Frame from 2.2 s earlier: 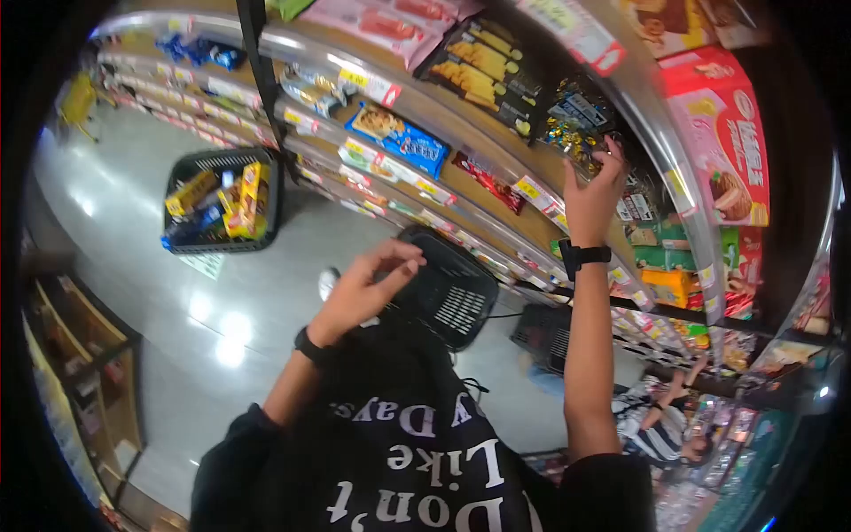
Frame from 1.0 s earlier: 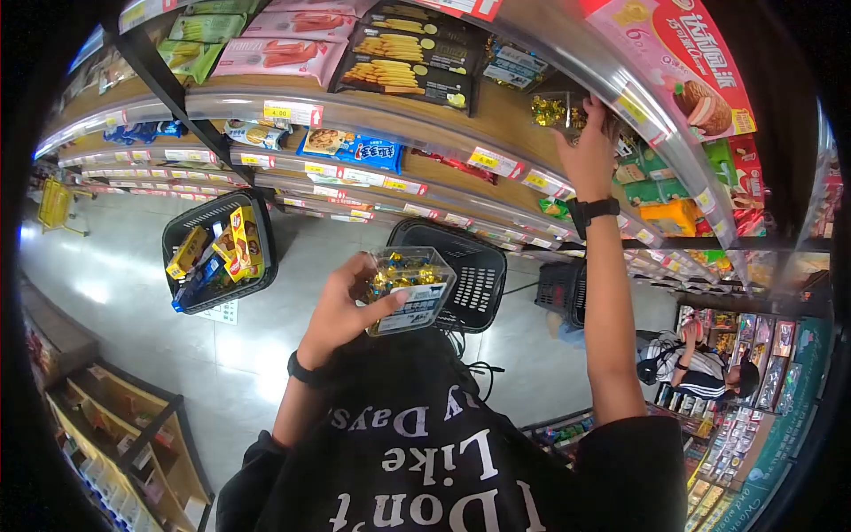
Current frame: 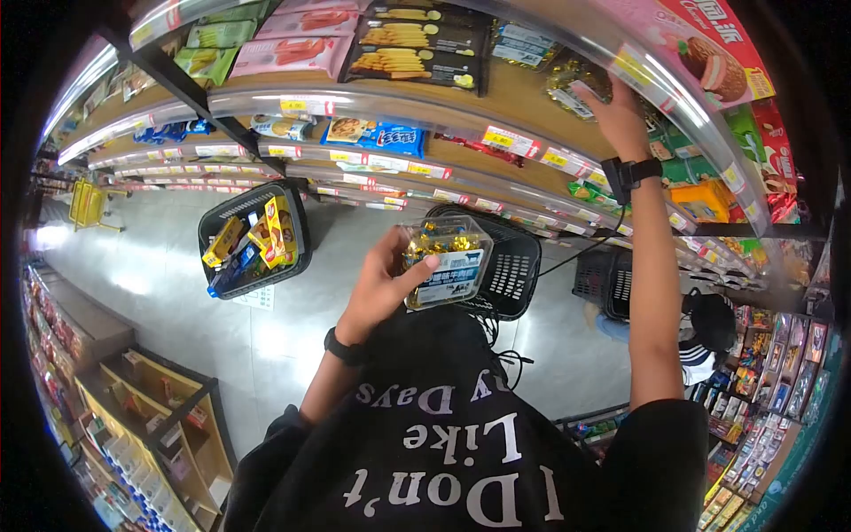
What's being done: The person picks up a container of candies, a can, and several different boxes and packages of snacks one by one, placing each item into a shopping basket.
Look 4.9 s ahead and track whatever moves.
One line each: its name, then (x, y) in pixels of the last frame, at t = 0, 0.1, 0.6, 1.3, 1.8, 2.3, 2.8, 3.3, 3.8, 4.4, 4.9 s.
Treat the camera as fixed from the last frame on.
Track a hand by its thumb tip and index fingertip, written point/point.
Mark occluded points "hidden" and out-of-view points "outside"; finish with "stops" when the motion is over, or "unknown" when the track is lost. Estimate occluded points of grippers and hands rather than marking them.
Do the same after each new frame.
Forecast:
clear candy container with blue label: (445, 263) (438, 264) (461, 253) (477, 266) (451, 249) (447, 249) stops
left hand: (434, 259)/(425, 248) (427, 258)/(420, 246) (441, 240)/(444, 234) (467, 272)/(460, 268) (446, 258)/(444, 257) (443, 246)/(444, 248) (444, 257)/(443, 257) (410, 279)/(413, 277) (382, 284)/(387, 276) (626, 207)/(622, 194) (682, 157)/(682, 132)
right hand: (578, 87)/(604, 65) (576, 84)/(598, 61) (541, 181)/(546, 149) (483, 261)/(478, 266) (446, 239)/(448, 237) (449, 241)/(445, 234) (484, 256)/(484, 256) (499, 296)/(499, 296) (558, 320)/(556, 318) (678, 247)/(685, 230) (688, 183)/(704, 161)

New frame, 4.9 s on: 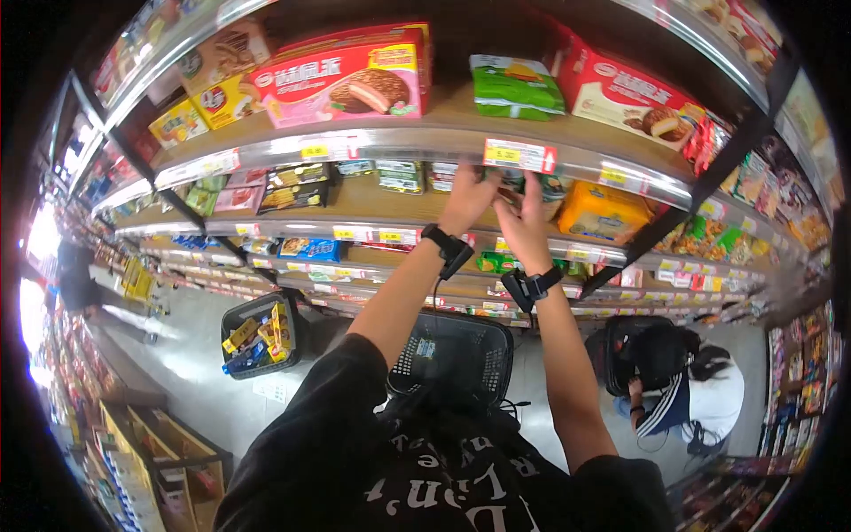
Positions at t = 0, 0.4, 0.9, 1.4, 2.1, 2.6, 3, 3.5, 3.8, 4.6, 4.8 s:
green can with silver lid: (505, 185) (502, 181) (447, 259) (404, 336) (421, 359) stops
left hand: (498, 177)/(492, 153) (507, 174)/(491, 148) (425, 243)/(437, 238) (399, 349)/(387, 330) (417, 366)/(407, 353) (409, 358)/(410, 357) (415, 363)/(414, 360) (416, 371)/(413, 373) (409, 369)/(409, 368) (370, 337)/(380, 337) (371, 337)/(382, 336)
right hand: (498, 197)/(522, 165) (501, 193)/(532, 167) (481, 276)/(480, 265) (392, 330)/(401, 328) (410, 364)/(418, 352) (417, 374)/(419, 360) (417, 375)/(420, 358) (412, 369)/(418, 347) (424, 371)/(433, 361) (519, 214)/(554, 194) (528, 175)/(554, 160)

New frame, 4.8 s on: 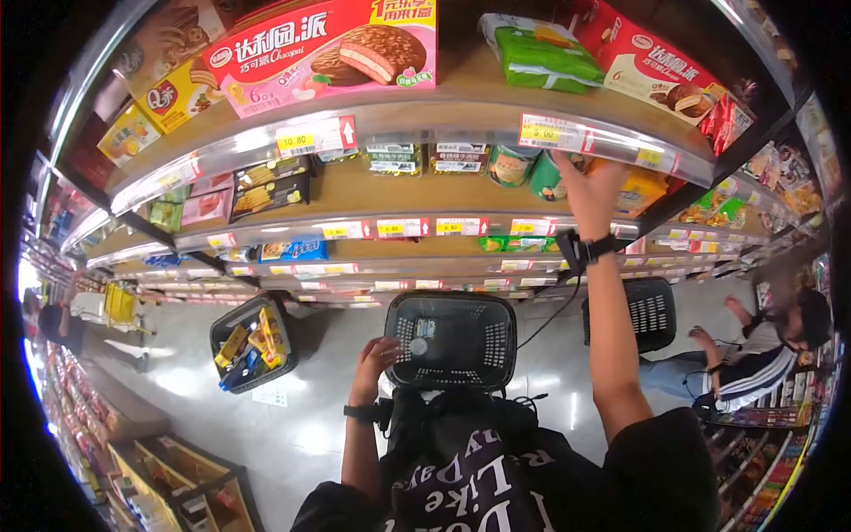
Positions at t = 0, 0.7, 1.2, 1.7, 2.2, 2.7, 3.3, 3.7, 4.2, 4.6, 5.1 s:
green can with silver lid: (564, 166) (529, 266) (432, 361) (413, 347) stops
black package of wafer sticks: (271, 196) (271, 196) (271, 196) (271, 196) (271, 196) (271, 196) (271, 196) (271, 196) (271, 196) (276, 196) (291, 217)
left hand: (380, 343)/(390, 338) (419, 342)/(431, 334) (431, 365)/(424, 355) (409, 352)/(404, 353) (402, 356)/(407, 358) (395, 354)/(403, 355) (368, 365)/(374, 364) (300, 379)/(308, 376) (225, 257)/(218, 243) (240, 230)/(228, 215) (229, 247)/(237, 236)
right hand: (555, 153)/(581, 135) (500, 288)/(556, 254) (432, 376)/(431, 328) (415, 358)/(411, 333) (415, 356)/(422, 334) (409, 355)/(418, 336) (441, 366)/(448, 345) (471, 367)/(479, 357) (294, 213)/(307, 194) (290, 191)/(308, 194) (288, 219)/(296, 218)

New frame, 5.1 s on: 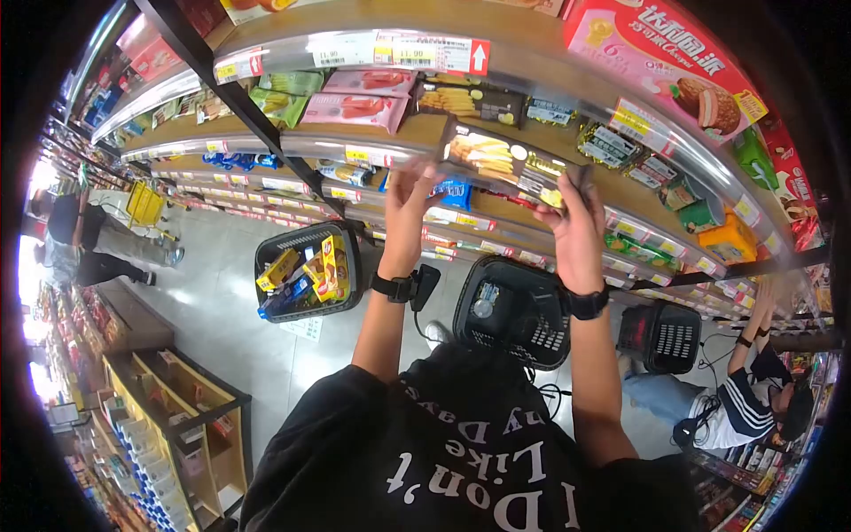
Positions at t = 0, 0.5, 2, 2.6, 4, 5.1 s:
black package of wafer sticks: (512, 165) (535, 262) (505, 295) (511, 316) (502, 303) (502, 303)
pink snack package: (355, 110) (355, 110) hidden hidden hidden (424, 141)
left hand: (430, 172)/(428, 160) (494, 248)/(500, 246) (501, 313)/(501, 313) (503, 321)/(505, 322) (461, 302)/(464, 302) (399, 273)/(416, 272)
right hand: (565, 180)/(563, 180) (592, 269)/(587, 262) (511, 295)/(513, 296) (518, 304)/(522, 302) (523, 316)/(521, 314) (464, 189)/(483, 146)

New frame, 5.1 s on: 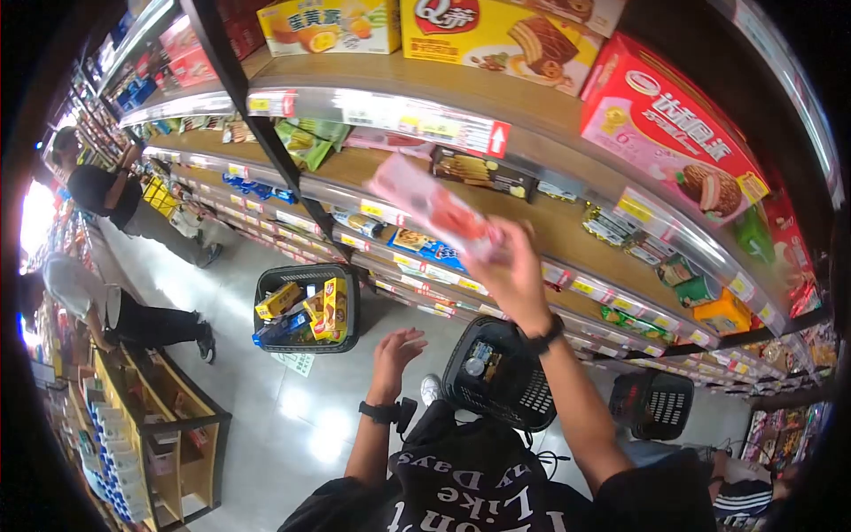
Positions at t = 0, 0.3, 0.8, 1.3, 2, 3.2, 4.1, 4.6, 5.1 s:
pink snack package: (436, 209) (530, 380) (557, 412) (505, 371) (496, 363) stops
green cracker package: (638, 326) (638, 326) (638, 326) (638, 326) (638, 326) (638, 326) (640, 327) (634, 324) (617, 380)
left hand: (397, 330)/(413, 330) (488, 349)/(501, 348) (546, 420)/(548, 416) (497, 390)/(499, 387) (491, 387)/(494, 380) (516, 402)/(515, 404) (576, 378)/(571, 377) (571, 383)/(568, 379) (579, 382)/(582, 377)
right hand: (469, 262)/(491, 222) (571, 408)/(582, 378) (574, 410)/(573, 406) (507, 380)/(504, 380) (501, 376)/(501, 372) (553, 519)/(550, 517) (656, 338)/(662, 329) (647, 337)/(650, 328) (635, 359)/(635, 355)

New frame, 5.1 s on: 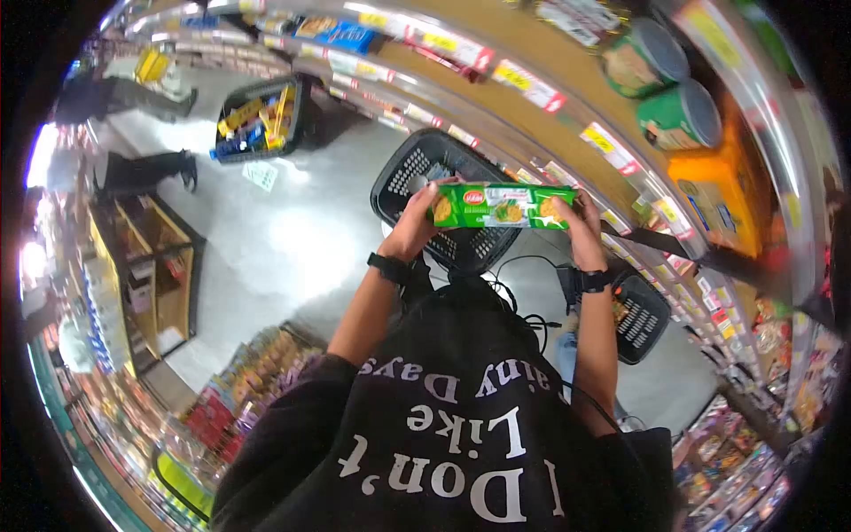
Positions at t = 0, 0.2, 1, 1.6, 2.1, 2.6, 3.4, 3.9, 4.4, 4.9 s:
green cracker package: (505, 206) (474, 219) (449, 200) stops
red cookie package: (445, 63) (445, 63) (445, 63) (445, 63) (445, 63) (445, 63) (439, 45) (418, 153) (446, 200) (469, 222)
left hand: (438, 185)/(458, 186) (438, 222)/(439, 218) (442, 204)/(438, 213) (443, 204)/(429, 207) (442, 209)/(437, 213) (411, 178)/(416, 178) (389, 131)/(396, 127) (367, 142)/(383, 132) (413, 194)/(422, 195) (448, 224)/(450, 227)
right hand: (559, 198)/(564, 194) (520, 200)/(523, 190) (451, 191)/(455, 192) (450, 193)/(457, 188) (459, 210)/(462, 204) (432, 176)/(434, 171) (447, 66)/(467, 50) (445, 167)/(438, 136) (466, 188)/(472, 183) (479, 212)/(481, 211)

